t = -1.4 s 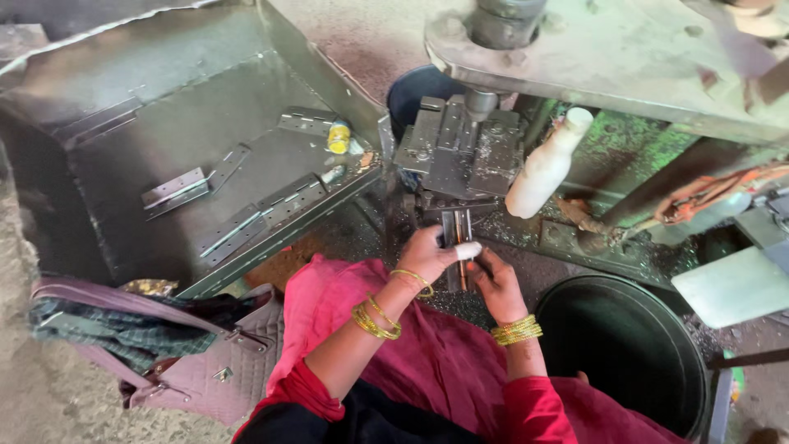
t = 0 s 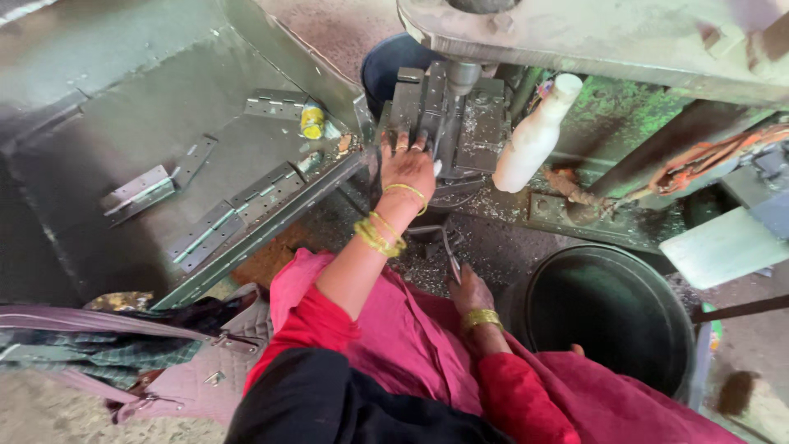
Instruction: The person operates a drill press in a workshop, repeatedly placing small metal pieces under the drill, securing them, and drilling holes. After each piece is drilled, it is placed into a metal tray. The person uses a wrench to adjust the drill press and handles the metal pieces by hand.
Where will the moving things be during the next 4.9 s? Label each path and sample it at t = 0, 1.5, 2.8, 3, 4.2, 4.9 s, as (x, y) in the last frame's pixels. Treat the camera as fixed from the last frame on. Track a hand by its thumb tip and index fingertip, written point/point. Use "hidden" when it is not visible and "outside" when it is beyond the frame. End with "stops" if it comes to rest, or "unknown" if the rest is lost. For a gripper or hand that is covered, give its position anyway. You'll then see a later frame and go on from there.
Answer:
steel butt hinge: (427, 133) (442, 101) (443, 134) (441, 135) (444, 128) (443, 127)
left hand: (436, 165)/(426, 156) (434, 127)/(433, 116) (449, 174)/(431, 161) (439, 173)/(428, 161) (437, 161)/(431, 146) (432, 173)/(431, 164)
right hand: (445, 275)/(460, 271) (450, 276)/(466, 272) (459, 263)/(472, 252) (449, 279)/(463, 273) (455, 282)/(471, 278) (453, 282)/(470, 278)

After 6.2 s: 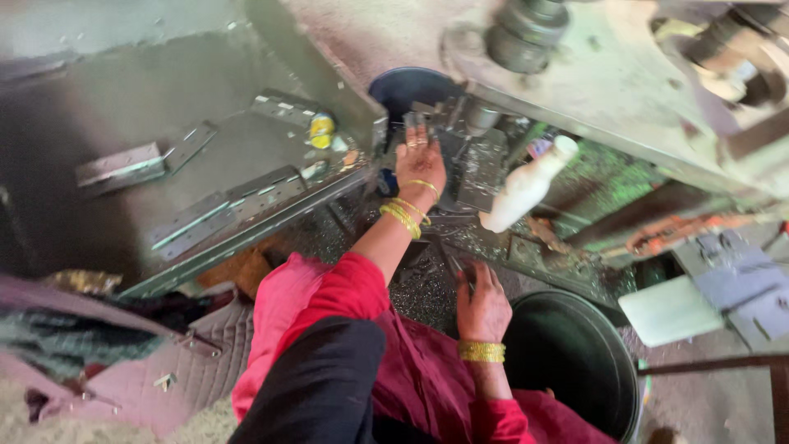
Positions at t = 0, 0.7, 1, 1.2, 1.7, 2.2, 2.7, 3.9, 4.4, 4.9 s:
bent metal drill press lever: (446, 257) (413, 236) (414, 239) (415, 238) (428, 244) (426, 247) (429, 247) (443, 269) (427, 274) (423, 275)
steel butt hinge: (265, 190) (257, 177) (250, 176) (264, 184) (267, 183) (265, 184) (250, 187) (422, 183) (429, 169) (438, 156)
left hand: (436, 160)/(435, 140) (254, 192)/(237, 153) (261, 183)/(244, 145) (255, 178)/(259, 163) (265, 192)/(245, 160) (254, 170)/(236, 145) (253, 148)/(250, 149) (414, 204)/(423, 189) (427, 206)/(420, 196) (431, 188)/(424, 170)
right hand: (463, 277)/(474, 271) (444, 264)/(445, 262) (444, 267)/(445, 266) (447, 268)/(447, 265) (453, 276)/(454, 272) (453, 277)/(455, 272) (451, 277)/(452, 273) (455, 292)/(459, 288) (433, 312)/(442, 303) (425, 314)/(439, 305)

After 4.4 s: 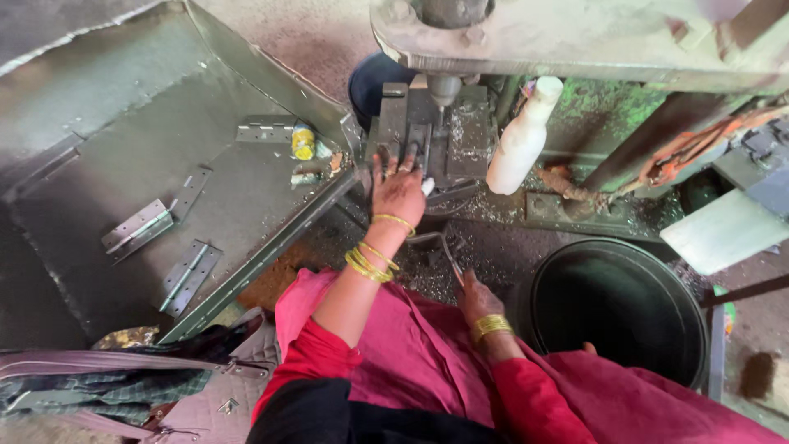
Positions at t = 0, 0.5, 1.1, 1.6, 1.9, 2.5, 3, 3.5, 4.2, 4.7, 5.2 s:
steel butt hinge: (420, 148) (425, 133) (429, 126) (431, 124) (430, 119) (446, 187) (464, 161) (433, 163) (427, 155) (429, 163) (429, 156)
left hand: (425, 185)/(417, 176) (425, 167)/(415, 150) (421, 161)/(422, 145) (419, 146)/(417, 135) (421, 144)/(420, 131) (422, 200)/(424, 187) (456, 189)/(444, 166) (429, 193)/(436, 172) (426, 191)/(416, 181) (421, 191)/(414, 187) (417, 181)/(412, 179)
right hand: (459, 284)/(468, 273) (456, 287)/(468, 275) (455, 283)/(468, 276) (457, 288)/(471, 282) (458, 295)/(468, 287) (470, 271)/(476, 265) (465, 272)/(475, 263) (459, 275)/(471, 262) (461, 291)/(472, 287) (454, 292)/(469, 290) (458, 287)/(474, 283)

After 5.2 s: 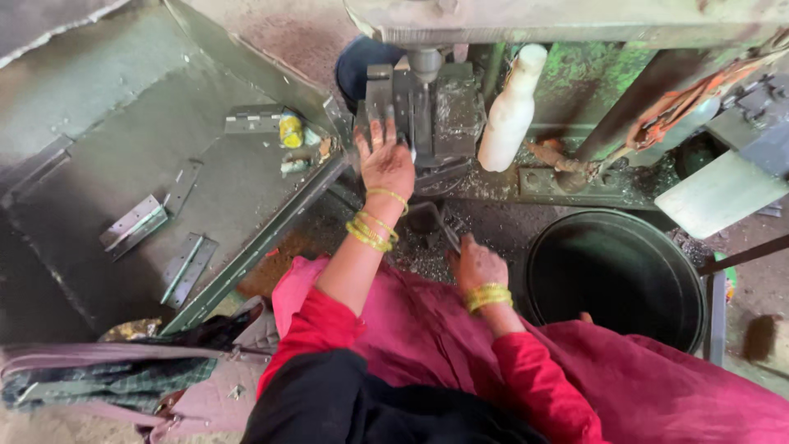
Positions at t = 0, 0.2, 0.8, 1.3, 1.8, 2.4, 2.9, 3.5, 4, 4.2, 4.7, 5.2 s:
bent metal drill press lever: (439, 221) (442, 228) (441, 227) (442, 226) (440, 221) (450, 217) (433, 193) (424, 168) (429, 171) (432, 180) (434, 197) (434, 197)
steel butt hinge: (413, 126) (414, 123) (415, 116) (417, 107) (417, 100) (404, 95) stops
steel butt hinge: (187, 269) (187, 269) (187, 269) (187, 269) (187, 269) (187, 269) (193, 254) (186, 239) (188, 248) (187, 254) (188, 246) (178, 254)
left hand: (403, 153)/(399, 152) (407, 150)/(401, 148) (406, 157)/(400, 153) (409, 142)/(400, 135) (405, 131)/(398, 122) (386, 164)/(385, 139) (206, 270)/(167, 263) (195, 255)/(160, 247) (187, 259)/(152, 238) (190, 257)/(157, 238) (202, 246)/(156, 231) (171, 250)/(150, 239)
right hand: (451, 258)/(466, 253) (451, 261)/(463, 255) (450, 261)/(463, 254) (450, 260)/(464, 252) (452, 260)/(468, 257) (464, 245)/(477, 231) (465, 213)/(462, 198) (450, 183)/(447, 174) (459, 182)/(451, 175) (464, 198)/(455, 185) (463, 210)/(458, 198) (466, 212)/(461, 202)

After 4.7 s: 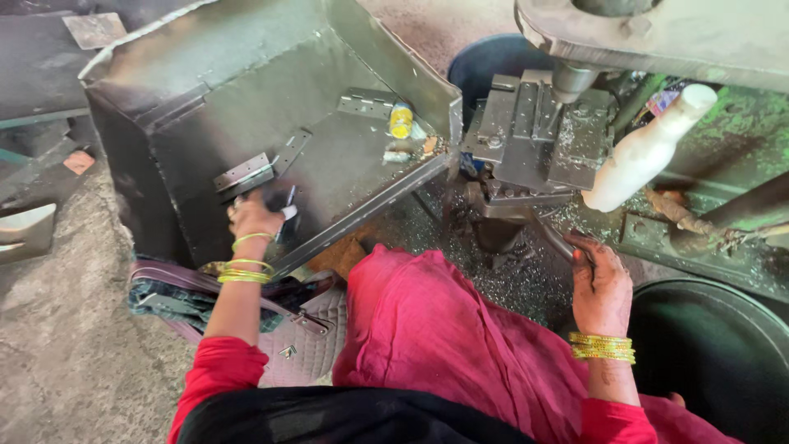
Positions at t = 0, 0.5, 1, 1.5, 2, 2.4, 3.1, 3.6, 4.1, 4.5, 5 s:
bent metal drill press lever: (545, 229) (542, 230) (539, 227) (544, 233) (553, 252) (546, 247) (532, 257) (529, 262) (530, 262) (527, 264) (521, 264)
steel butt hinge: (284, 212) (273, 217) (271, 223) (261, 221) (487, 176) (539, 179) (540, 155) (544, 142) (548, 131) (546, 130) (540, 121)
left hand: (292, 214)/(258, 190) (267, 211)/(251, 196) (264, 207)/(253, 194) (254, 209)/(237, 187) (454, 163)/(458, 139) (524, 220)/(518, 201) (518, 194)/(519, 173) (521, 170)/(514, 168) (525, 162)/(524, 147) (518, 170)/(523, 151) (516, 147)/(522, 130)
right hand: (576, 252)/(573, 238) (576, 254)/(572, 242) (572, 254)/(569, 242) (574, 259)/(570, 246) (576, 276)/(572, 264) (568, 284)/(573, 274) (536, 297)/(552, 296) (535, 300)/(545, 297) (533, 297)/(548, 294) (525, 300)/(540, 300) (524, 306)/(538, 301)

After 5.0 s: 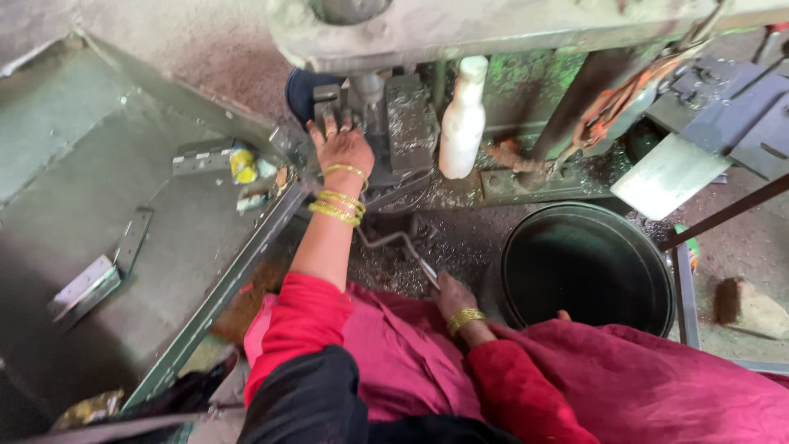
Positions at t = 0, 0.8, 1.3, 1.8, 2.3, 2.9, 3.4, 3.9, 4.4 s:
bent metal drill press lever: (412, 249) (414, 243) (416, 241) (413, 249) (414, 249) (414, 246) (416, 246) (421, 243) (392, 216)
steel butt hinge: (360, 121) (363, 147) (370, 161) (368, 150) (366, 140) (369, 130) (365, 113) (357, 115) (347, 115)
left hand: (356, 149)/(357, 131) (365, 170)/(342, 146) (383, 189)/(366, 179) (377, 177)/(366, 173) (368, 171)/(363, 160) (363, 159)/(359, 151) (365, 139)/(356, 133) (357, 142)/(348, 131) (122, 266)/(90, 252)
right hand: (428, 286)/(438, 276) (423, 264)/(431, 245) (423, 261)/(434, 247) (425, 283)/(436, 272) (424, 281)/(437, 271) (423, 279)/(439, 271) (428, 279)/(443, 272) (432, 280)/(443, 274) (431, 226)/(431, 221)

